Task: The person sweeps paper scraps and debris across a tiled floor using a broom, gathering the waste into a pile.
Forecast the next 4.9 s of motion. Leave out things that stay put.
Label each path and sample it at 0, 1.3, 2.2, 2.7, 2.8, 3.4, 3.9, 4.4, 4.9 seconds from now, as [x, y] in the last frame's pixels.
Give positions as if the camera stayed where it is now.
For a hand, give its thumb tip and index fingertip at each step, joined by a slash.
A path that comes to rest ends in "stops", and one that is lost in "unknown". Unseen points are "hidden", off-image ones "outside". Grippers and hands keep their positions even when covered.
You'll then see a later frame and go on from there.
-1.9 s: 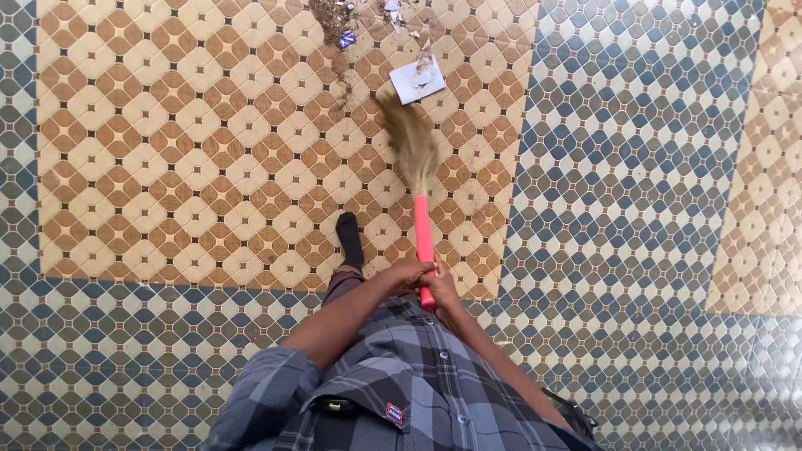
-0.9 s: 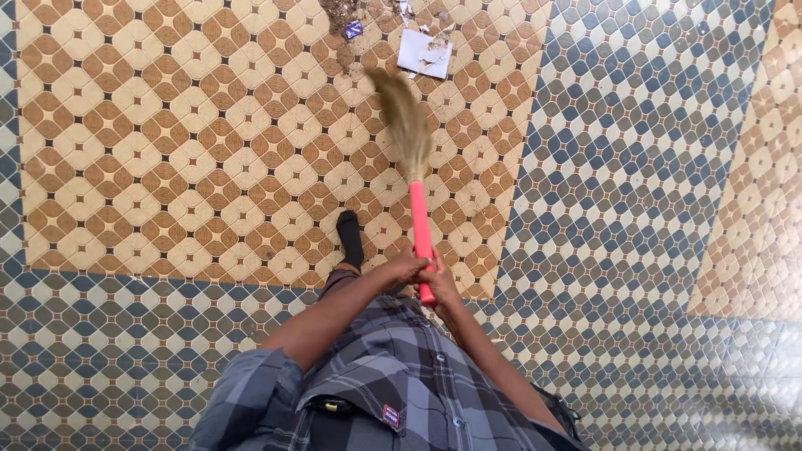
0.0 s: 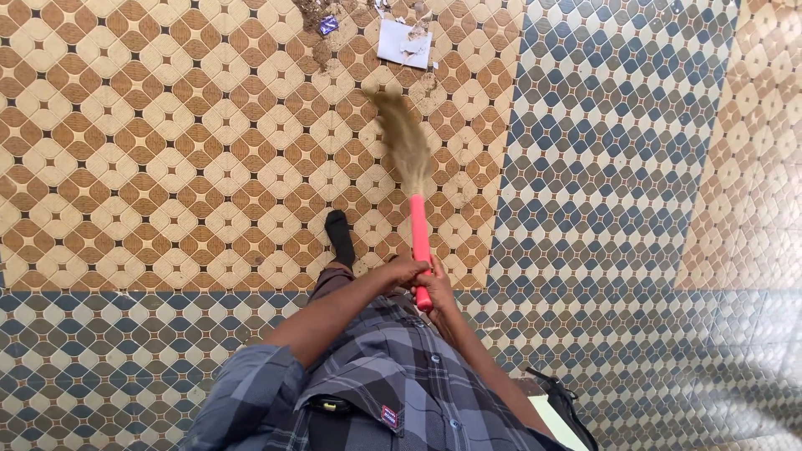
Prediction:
grass broom with pink handle: [417, 199] [355, 191] [388, 160] [349, 151] [367, 143] [382, 101] [437, 88] [446, 53] [373, 26]
large white folded paper: [405, 44] [405, 44] [393, 41] [410, 19] [410, 19] [410, 19] [422, 15] outside outside
left hand: [428, 266]/[429, 262] [400, 271]/[404, 262] [403, 245]/[398, 231] [385, 213]/[386, 212] [397, 207]/[398, 207] [427, 175]/[425, 174] [447, 155]/[442, 148] [468, 142]/[464, 153] [422, 117]/[421, 122]
right hand: [416, 280]/[430, 253] [392, 301]/[397, 253] [395, 264]/[407, 221] [379, 227]/[383, 198] [389, 218]/[396, 190] [439, 190]/[431, 156] [440, 162]/[448, 135] [475, 170]/[479, 132] [440, 133]/[429, 92]

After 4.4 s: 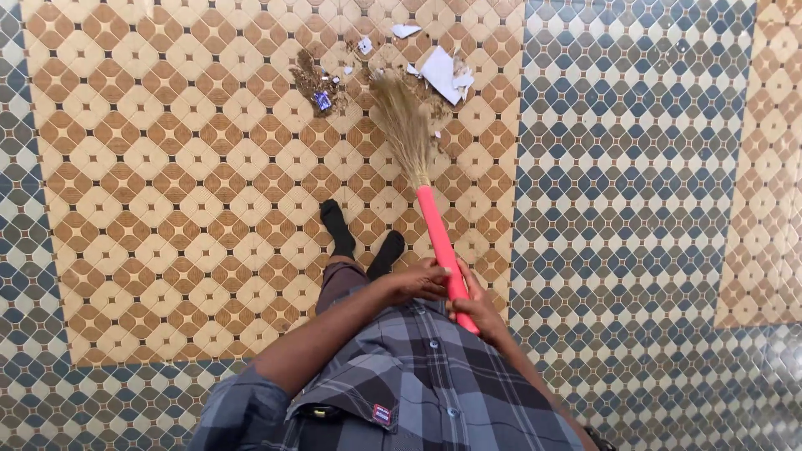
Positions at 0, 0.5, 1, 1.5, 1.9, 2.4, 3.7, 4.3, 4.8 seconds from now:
grass broom with pink handle: [424, 193] [356, 182] [360, 194] [398, 163] [338, 176] [382, 149] [312, 144] [346, 135] [300, 121]
small purple wrapper: [322, 100] [322, 100] [322, 100] [322, 100] [322, 100] [343, 44] [408, 68] stops
brown dirt and debris: [311, 78] [311, 78] [311, 78] [311, 78] [311, 78] [301, 45] [303, 18] [342, 30] [352, 31]
left hand: [449, 270]/[450, 270] [406, 251]/[408, 247] [392, 241]/[394, 244] [427, 247]/[422, 235] [381, 238]/[381, 233] [398, 214]/[398, 208] [358, 230]/[352, 216] [365, 202]/[367, 195] [343, 207]/[342, 193]
right hand: [453, 308]/[458, 262] [416, 285]/[408, 237] [381, 262]/[388, 235] [416, 266]/[428, 224] [381, 254]/[380, 217] [383, 227]/[401, 200] [344, 236]/[348, 196] [351, 210]/[362, 196] [326, 217]/[334, 187]

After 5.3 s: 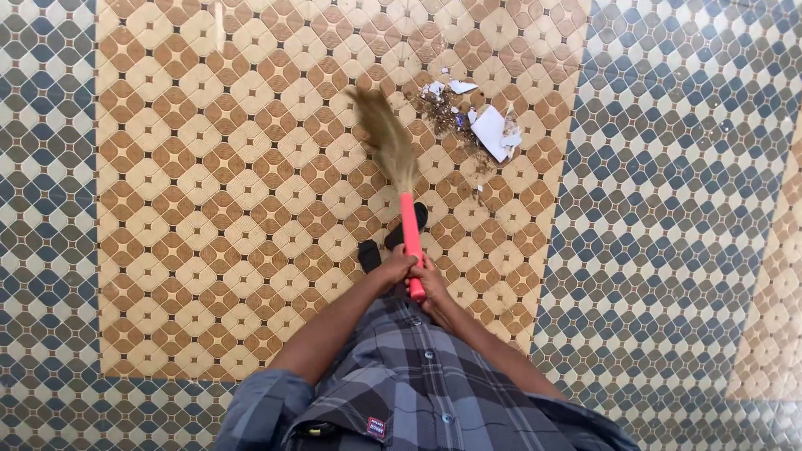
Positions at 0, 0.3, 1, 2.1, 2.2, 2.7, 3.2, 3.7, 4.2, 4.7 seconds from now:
grass broom with pink handle: [406, 198] [450, 176] [440, 146] [475, 110] [453, 107] [485, 107] [465, 57] [455, 63] [420, 10] [382, 27]
small crumpled white paper scrap: [436, 88] [459, 78] [475, 106] stops
brown dirt and debris: [440, 113] [471, 111] [455, 112] stops
left hand: [417, 256]/[419, 248] [452, 258]/[443, 239] [450, 206]/[447, 204] [483, 191]/[475, 182] [471, 182]/[466, 179] [476, 167]/[476, 162] [471, 142]/[467, 140] [453, 127]/[452, 125] [436, 103]/[426, 94] [402, 90]/[400, 93]
right hand: [409, 269]/[413, 251] [447, 272]/[455, 245] [442, 218]/[450, 200] [494, 207]/[497, 173] [478, 194]/[476, 165] [473, 168]/[480, 154] [471, 153]/[483, 126] [444, 133]/[459, 120] [432, 106]/[445, 78] [392, 95]/[406, 82]

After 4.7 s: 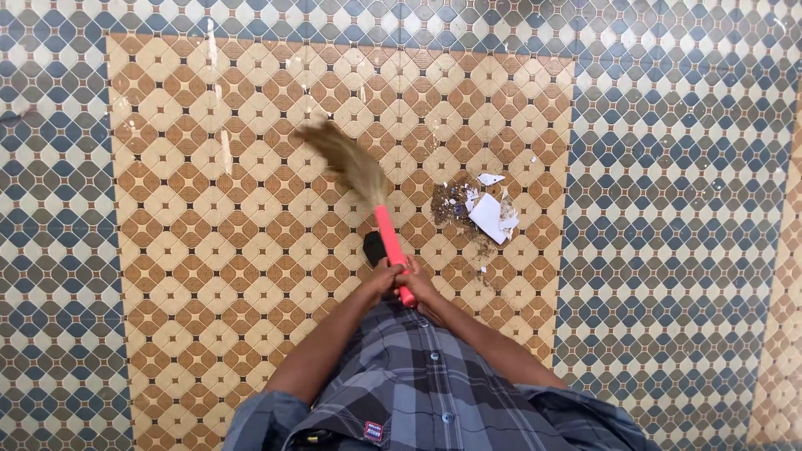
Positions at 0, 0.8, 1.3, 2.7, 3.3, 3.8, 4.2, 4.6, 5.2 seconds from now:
grass broom with pink handle: [381, 210] [355, 172] [433, 145] [482, 58] [375, 11] [478, 27] outside [332, 13] [441, 7]
left hand: [404, 267]/[402, 261] [397, 234]/[391, 227] [446, 211]/[445, 209] [452, 124]/[451, 117] [389, 80]/[386, 83] [448, 80]/[449, 81] [426, 70]/[425, 77] [371, 76]/[376, 89] [427, 72]/[427, 83]
right hand: [396, 281]/[407, 253] [387, 252]/[392, 220] [433, 218]/[444, 202] [439, 114]/[466, 109] [381, 77]/[396, 66] [432, 76]/[452, 76] [410, 82]/[432, 67] [366, 71]/[372, 59] [406, 65]/[426, 64]

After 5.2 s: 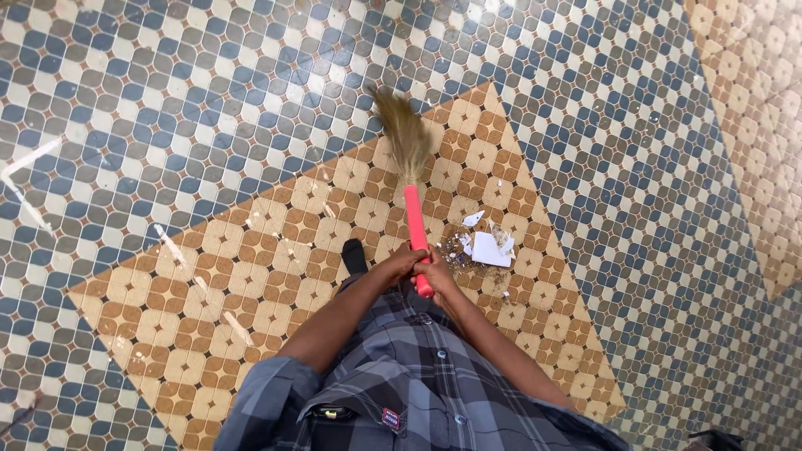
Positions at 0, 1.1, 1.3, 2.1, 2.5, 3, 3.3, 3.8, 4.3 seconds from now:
grass broom with pink handle: [410, 190] [397, 128] [419, 107] [418, 110] [436, 69] [431, 50] [487, 91] [503, 103] [492, 116]
left hand: [428, 251]/[429, 253] [411, 190]/[411, 192] [423, 178]/[420, 174] [400, 166]/[398, 168] [395, 137]/[400, 130] [418, 101]/[412, 105] [455, 129]/[451, 129] [449, 134]/[444, 138] [420, 112]/[415, 114]
right hand: [415, 268]/[422, 244] [400, 198]/[411, 181] [410, 184]/[425, 166] [384, 156]/[398, 155] [379, 126]/[408, 128] [405, 100]/[416, 104] [441, 123]/[452, 132] [450, 112]/[459, 127] [413, 77]/[425, 103]

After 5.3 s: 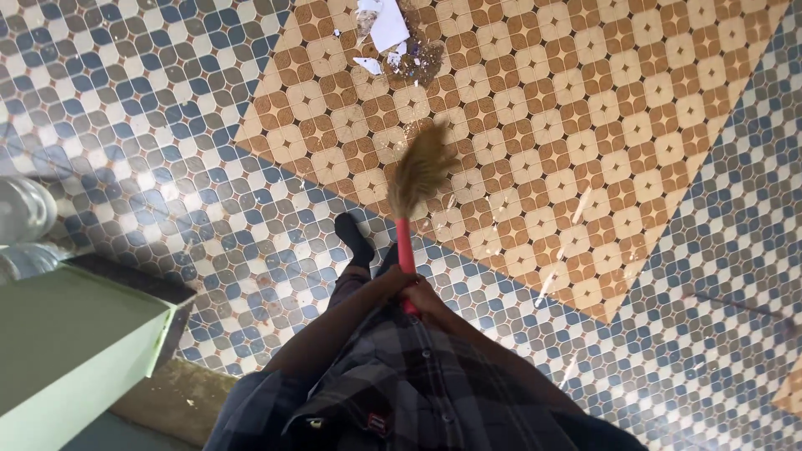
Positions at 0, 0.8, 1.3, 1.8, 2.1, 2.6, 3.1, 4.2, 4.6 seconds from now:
grass broom with pink handle: [402, 223] [438, 231] [313, 187] [298, 145] [300, 183] [303, 156] [332, 201] [350, 192] [320, 133]
left hand: [421, 287]/[430, 276] [451, 306]/[449, 313] [321, 265]/[333, 254] [326, 234]/[313, 225] [318, 242]/[324, 252] [337, 247]/[319, 235] [338, 258]/[338, 264] [347, 255]/[347, 263] [337, 198]/[334, 205]
right hand: [398, 293]/[402, 278] [420, 314]/[431, 291] [303, 266]/[312, 249] [279, 249]/[300, 218] [290, 259]/[301, 243] [287, 262]/[312, 229] [305, 261]/[312, 257] [319, 261]/[338, 248] [308, 213]/[328, 194]

